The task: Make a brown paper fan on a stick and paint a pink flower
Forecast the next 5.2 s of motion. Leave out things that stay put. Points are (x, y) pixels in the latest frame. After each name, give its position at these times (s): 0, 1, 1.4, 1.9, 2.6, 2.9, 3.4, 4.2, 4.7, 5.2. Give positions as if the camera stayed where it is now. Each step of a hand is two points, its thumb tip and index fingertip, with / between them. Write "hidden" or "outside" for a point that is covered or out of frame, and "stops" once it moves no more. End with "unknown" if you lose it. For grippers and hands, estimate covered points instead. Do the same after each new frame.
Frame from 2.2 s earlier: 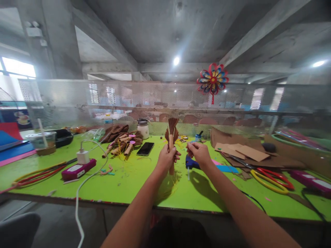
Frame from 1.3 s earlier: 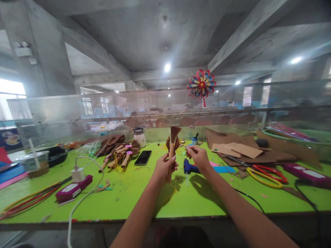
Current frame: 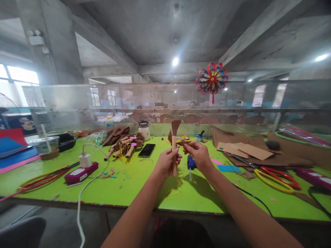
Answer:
brown paper fan on a stick with leaves: (174, 145) (172, 143) (172, 143) (169, 141) (168, 144) (170, 146) (174, 148) stops
blue hot glue gun: (191, 163) (191, 163) (191, 163) (191, 163) (195, 158) (201, 146) (198, 148) stops
left hand: (181, 149)/(180, 150) (176, 144)/(177, 152) (176, 145)/(177, 149) (171, 144)/(174, 146) (168, 145)/(174, 146) (171, 147)/(176, 148) (174, 149)/(181, 150) stops
right hand: (185, 145)/(186, 147) (181, 149)/(181, 150) (182, 147)/(182, 149) (192, 152)/(193, 155) (200, 163)/(198, 160) (195, 152)/(192, 150) (192, 152)/(192, 156) (193, 153)/(194, 158) (193, 153)/(192, 158) (195, 152)/(193, 156)

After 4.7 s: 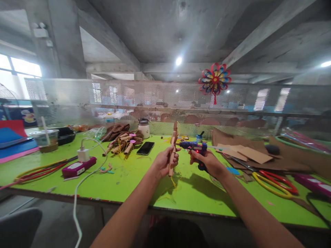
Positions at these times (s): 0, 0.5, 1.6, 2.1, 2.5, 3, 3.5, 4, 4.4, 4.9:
blue hot glue gun: (197, 147) (197, 147) (189, 170) stops
right hand: (192, 153)/(191, 158) (193, 152)/(191, 155) (185, 141)/(185, 137) (180, 146)/(182, 145) (178, 151)/(179, 150) (178, 152)/(176, 148) (177, 153)/(175, 147) stops

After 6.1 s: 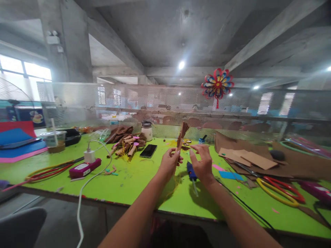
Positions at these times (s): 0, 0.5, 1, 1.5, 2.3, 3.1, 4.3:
brown paper fan on a stick with leaves: (179, 147) (182, 147) (185, 148) (188, 151) (183, 150) (182, 149) (177, 147)
left hand: (182, 150)/(179, 151) (185, 152)/(183, 153) (185, 157)/(181, 154) (187, 158)/(185, 157) (185, 155)/(183, 155) (185, 154)/(182, 156) (178, 150)/(180, 152)
right hand: (192, 151)/(191, 148) (192, 151)/(189, 145) (191, 149)/(192, 144) (192, 148)/(194, 147) (186, 155)/(184, 154) (186, 158)/(181, 149) (186, 155)/(183, 160)

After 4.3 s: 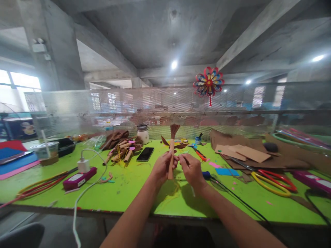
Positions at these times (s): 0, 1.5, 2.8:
brown paper fan on a stick with leaves: (172, 149) (175, 150) (158, 148)
blue hot glue gun: (192, 175) (192, 175) (194, 146)
right hand: (180, 157)/(178, 162) (188, 147)/(187, 150) (194, 154)/(190, 154)

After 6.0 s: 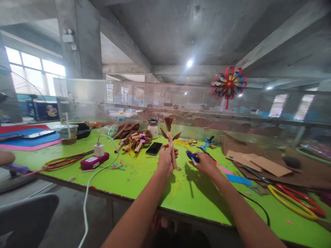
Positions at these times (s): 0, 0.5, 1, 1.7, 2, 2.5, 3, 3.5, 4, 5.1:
brown paper fan on a stick with leaves: (171, 143) (176, 143) (185, 145) (183, 149) stops
blue hot glue gun: (194, 158) (191, 169) stops
left hand: (172, 143)/(171, 146) (178, 146)/(176, 148) (187, 147)/(184, 152) (186, 151)/(184, 151) (186, 151)/(184, 152) (186, 152)/(181, 154) (185, 152)/(181, 154) (186, 152)/(184, 151) stops
right hand: (191, 160)/(192, 156) (194, 155)/(191, 155) (184, 143)/(182, 140) (184, 149)/(180, 147) (184, 151)/(180, 148) (184, 150)/(181, 150) (186, 147)/(182, 146) (189, 149)/(181, 147) stops

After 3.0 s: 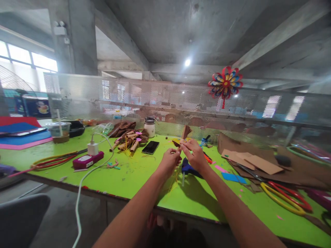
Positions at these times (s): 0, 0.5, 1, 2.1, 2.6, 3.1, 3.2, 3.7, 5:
brown paper fan on a stick with leaves: (180, 147) (181, 147) (180, 146) (180, 146) (180, 146) (178, 145) (178, 144) (178, 144) (176, 141)
left hand: (182, 151)/(178, 153) (183, 151)/(181, 150) (182, 152)/(181, 149) (182, 153)/(180, 151) (181, 153)/(181, 151) (179, 149)/(178, 151) (178, 148)/(177, 150) (178, 147)/(178, 149) (178, 144)/(176, 147)
right hand: (183, 146)/(179, 145) (186, 149)/(178, 146) (186, 150)/(177, 147) (185, 150)/(178, 148) (185, 150)/(177, 148) (188, 146)/(183, 141) (191, 143)/(189, 144) (188, 142)/(188, 143) (191, 141)/(193, 145)

